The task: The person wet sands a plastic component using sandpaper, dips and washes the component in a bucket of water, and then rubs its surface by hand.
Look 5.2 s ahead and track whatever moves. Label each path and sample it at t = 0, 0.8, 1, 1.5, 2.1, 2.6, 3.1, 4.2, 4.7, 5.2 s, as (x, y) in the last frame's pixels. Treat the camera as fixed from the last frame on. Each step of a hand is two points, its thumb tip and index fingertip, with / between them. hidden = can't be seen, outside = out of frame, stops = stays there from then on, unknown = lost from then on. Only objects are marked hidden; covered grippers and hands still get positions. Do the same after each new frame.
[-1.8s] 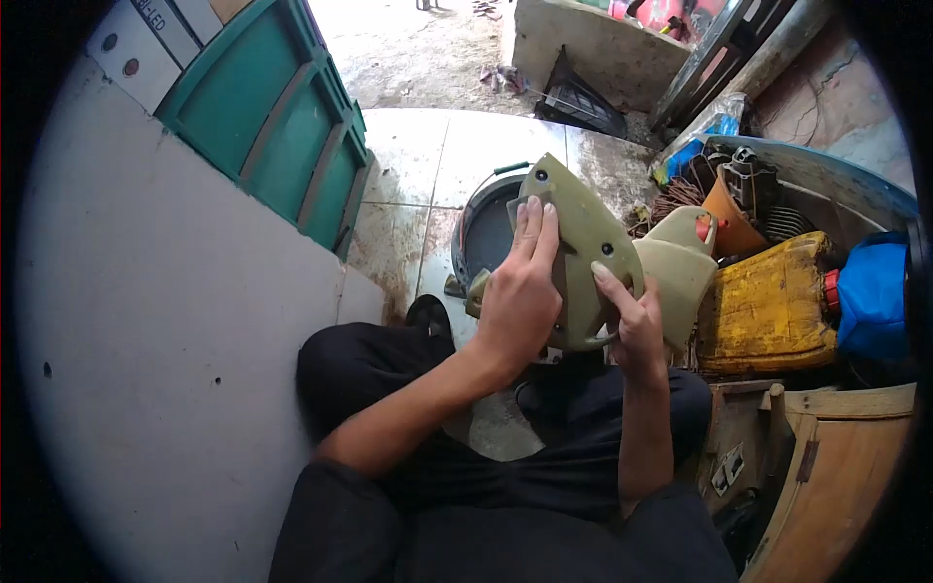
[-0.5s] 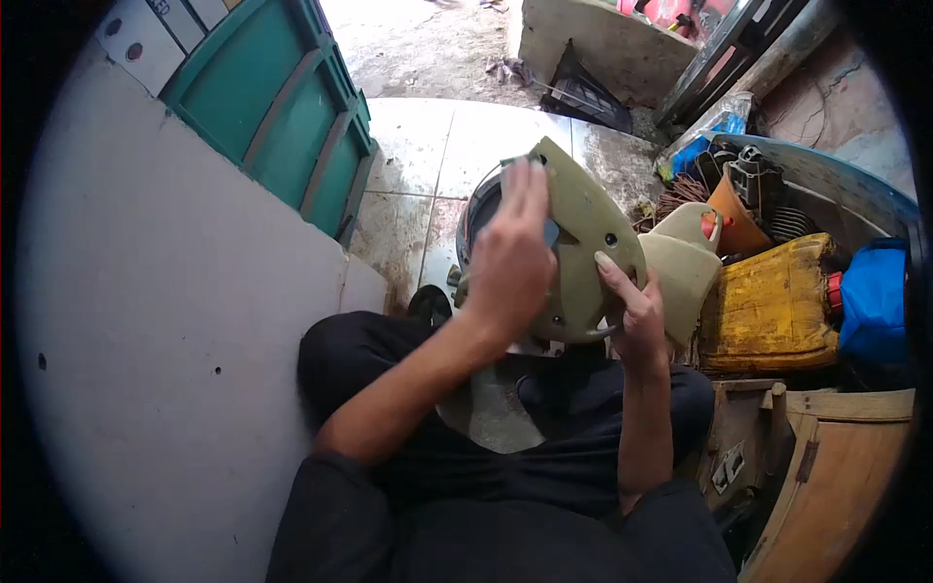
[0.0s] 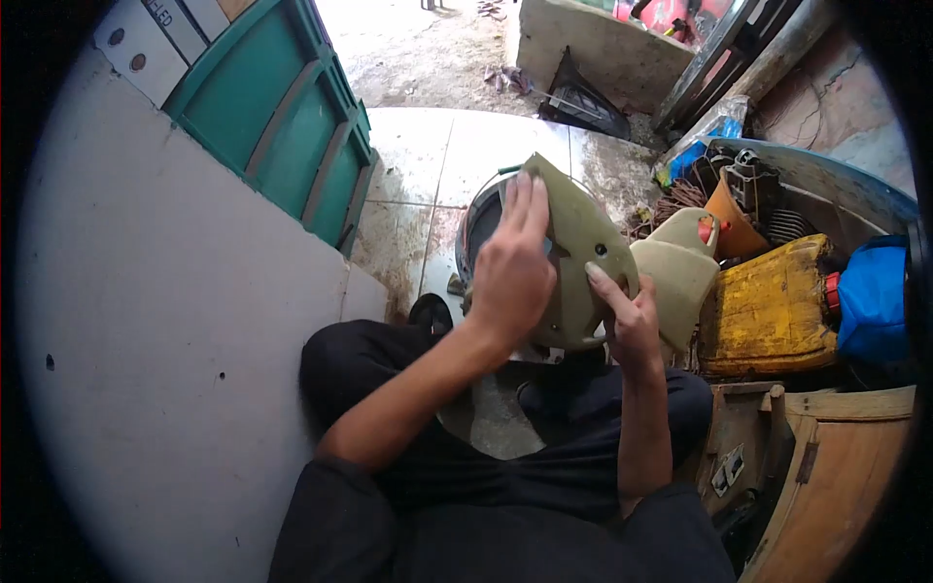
olive U-shaped plastic panel: (574, 277) (555, 287) (560, 285) (559, 289) (569, 282) (564, 270) (568, 269) (578, 269) stops
small gray sandpaper piece: (507, 191) (513, 159) (512, 174) (506, 175) (541, 195) (514, 171) (529, 172) (536, 183) stops
left hand: (528, 236)/(534, 175) (513, 214)/(518, 160) (529, 224)/(542, 169) (514, 210)/(540, 162) (537, 245)/(561, 193) (505, 232)/(518, 175) (516, 227)/(531, 174) (523, 220)/(537, 181) (523, 212)/(532, 179) (525, 209)/(536, 174)
right hand: (590, 270)/(578, 263) (578, 282)/(568, 282) (581, 280)/(569, 277) (578, 288)/(573, 285) (588, 279)/(578, 271) (615, 257)/(590, 239) (609, 255)/(597, 240) (619, 251)/(604, 234) stops

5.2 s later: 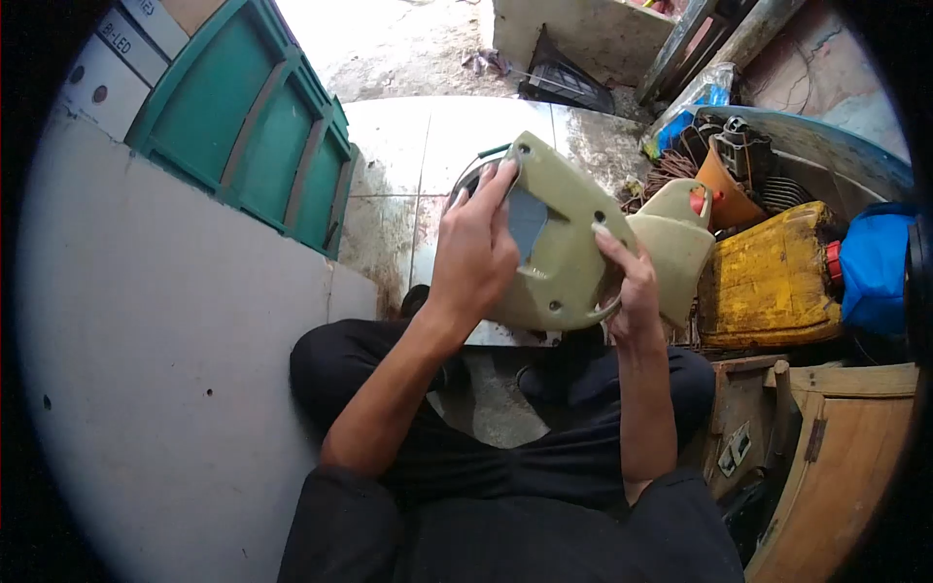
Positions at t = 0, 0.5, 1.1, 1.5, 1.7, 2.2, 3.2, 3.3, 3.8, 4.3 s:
olive U-shaped plastic panel: (561, 251) (562, 247) (555, 250) (565, 246) (573, 242) (550, 251) (528, 259) stops
small gray sandpaper piece: (509, 166) (504, 171) (506, 171) (508, 171) (483, 167) (474, 205) (466, 235) (467, 233) (470, 214) (465, 208)
left hand: (498, 192)/(508, 155) (505, 198)/(511, 157) (500, 184)/(508, 147) (496, 199)/(508, 161) (472, 197)/(485, 161) (474, 220)/(478, 198) (470, 231)/(471, 231) (469, 230)/(471, 233) (465, 221)/(461, 227) (465, 217)/(467, 219)
right hand: (599, 230)/(585, 211) (603, 228)/(588, 210) (604, 235)/(587, 215) (606, 225)/(590, 206) (619, 223)/(605, 205) (571, 218)/(567, 215) (544, 247)/(540, 237) (547, 240)/(548, 234) (564, 208)/(561, 218) (553, 206)/(559, 216)

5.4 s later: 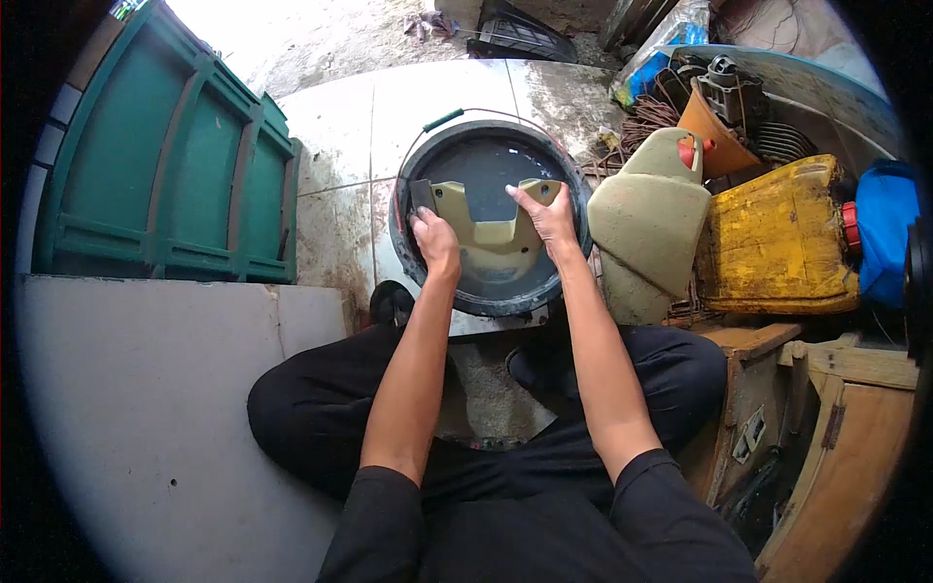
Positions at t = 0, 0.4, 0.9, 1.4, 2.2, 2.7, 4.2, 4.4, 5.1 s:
small gray sandpaper piece: (421, 195) (429, 222) (428, 211) (435, 193) (439, 202) (445, 223) (442, 216) stops
left hand: (418, 205)/(416, 209) (436, 215)/(435, 220) (428, 208)/(429, 210) (430, 202)/(436, 201) (429, 208)/(444, 203) (452, 223)/(464, 217) (453, 204)/(460, 207) (454, 210)/(463, 207) (454, 203)/(468, 209)
right hand: (512, 187)/(539, 185) (538, 185)/(561, 197) (482, 221)/(524, 184) (460, 234)/(486, 216) (473, 187)/(477, 213) (471, 193)/(485, 218) (468, 234)/(478, 203) (468, 212)/(480, 205) (458, 190)/(482, 202)

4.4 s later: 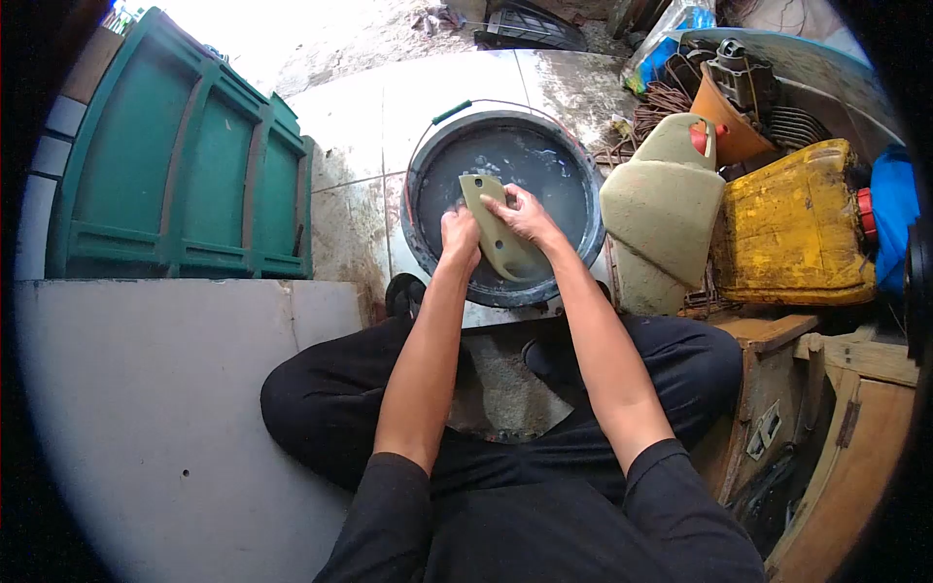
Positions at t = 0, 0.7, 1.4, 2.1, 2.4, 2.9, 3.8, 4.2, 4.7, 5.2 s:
olive U-shaped plastic panel: (503, 236) (496, 233) (497, 233) (500, 234) (504, 233) (511, 226) (509, 222) (511, 221) (525, 190) (539, 180)
small gray sandpaper piece: (455, 208) (459, 204) (439, 216) (445, 213) (443, 208) hidden hidden (446, 201) (461, 184) (536, 167)
left hand: (466, 201)/(475, 198) (465, 194)/(480, 200) (458, 204)/(465, 204) (458, 207)/(461, 208) (455, 200)/(457, 202) (461, 201)/(466, 198) (457, 201)/(470, 200) (451, 191)/(443, 204) (468, 179)/(460, 176) (533, 184)/(536, 162)
right hand: (480, 203)/(491, 195) (468, 181)/(493, 193) (480, 238)/(497, 175) (485, 192)/(493, 187) (502, 185)/(498, 182) (532, 207)/(550, 205) (525, 190)/(558, 203) (531, 193)/(551, 200) (578, 161)/(564, 152) (589, 145)/(558, 143)

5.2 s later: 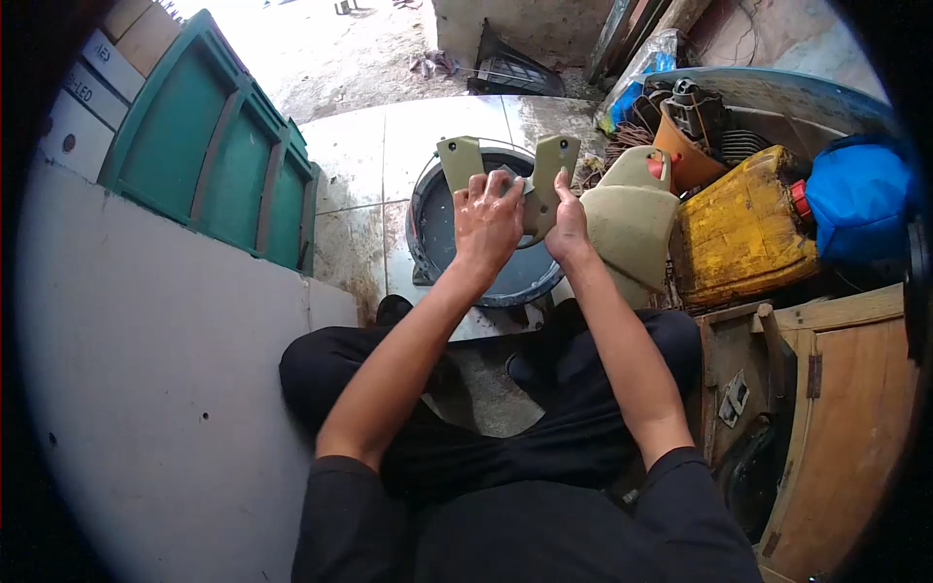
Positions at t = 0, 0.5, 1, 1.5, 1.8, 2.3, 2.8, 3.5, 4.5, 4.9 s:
olive U-shaped plastic panel: (522, 201) (509, 206) (503, 213) (509, 216) (511, 215) (510, 218) (513, 214) stops
left hand: (518, 199)/(520, 183) (535, 227)/(534, 205) (530, 216)/(522, 195) (531, 218)/(527, 200) (534, 220)/(533, 204) (527, 212)/(525, 194) (531, 209)/(529, 191) (538, 218)/(538, 197) (533, 211)/(533, 191) (540, 225)/(541, 206)

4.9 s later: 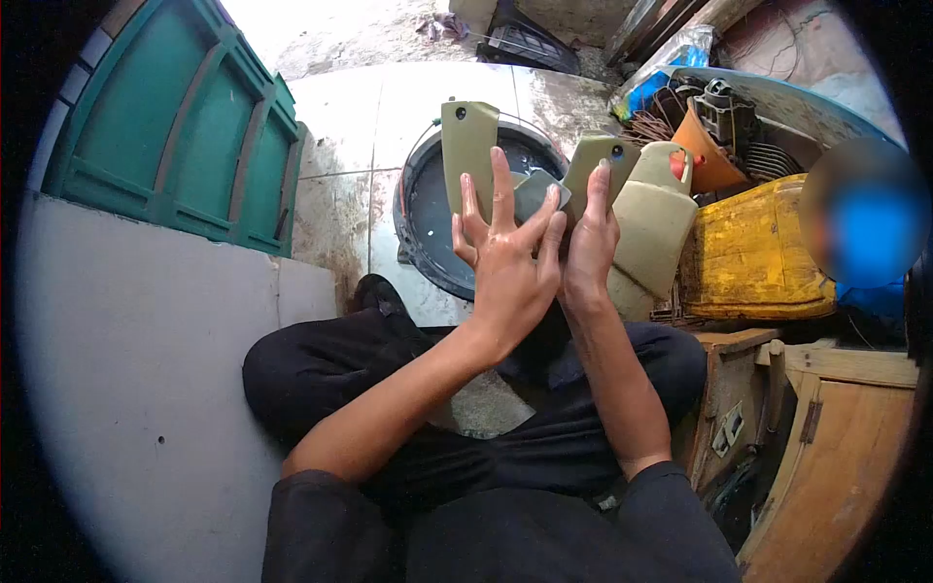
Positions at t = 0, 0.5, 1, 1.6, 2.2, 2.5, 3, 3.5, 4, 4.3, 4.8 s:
olive U-shaped plastic panel: (520, 201) (525, 200) (527, 198) (535, 193) (540, 189) (547, 189) (559, 196) (557, 191) (565, 184) (576, 193) (577, 195)
small gray sandpaper piece: (539, 192) (545, 196) (546, 193) (567, 202) (576, 223) (562, 211) (555, 190) (560, 191) (553, 206) (556, 183) (554, 184)
left hand: (556, 226)/(558, 201) (562, 228)/(562, 206) (559, 219)/(558, 194) (565, 241)/(570, 212) (561, 237)/(569, 206) (567, 249)/(571, 210) (573, 233)/(549, 174) (589, 253)/(561, 181) (586, 269)/(552, 203) (577, 235)/(547, 172) (577, 228)/(557, 174)
right hand: (606, 167)/(568, 169) (612, 170)/(574, 168) (615, 165)/(580, 163) (627, 166)/(583, 156) (634, 165)/(594, 153) (633, 166)/(597, 157) (626, 162)/(584, 155) (637, 166)/(593, 153) (623, 157)/(585, 143) (648, 162)/(608, 135) (643, 163)/(603, 142)

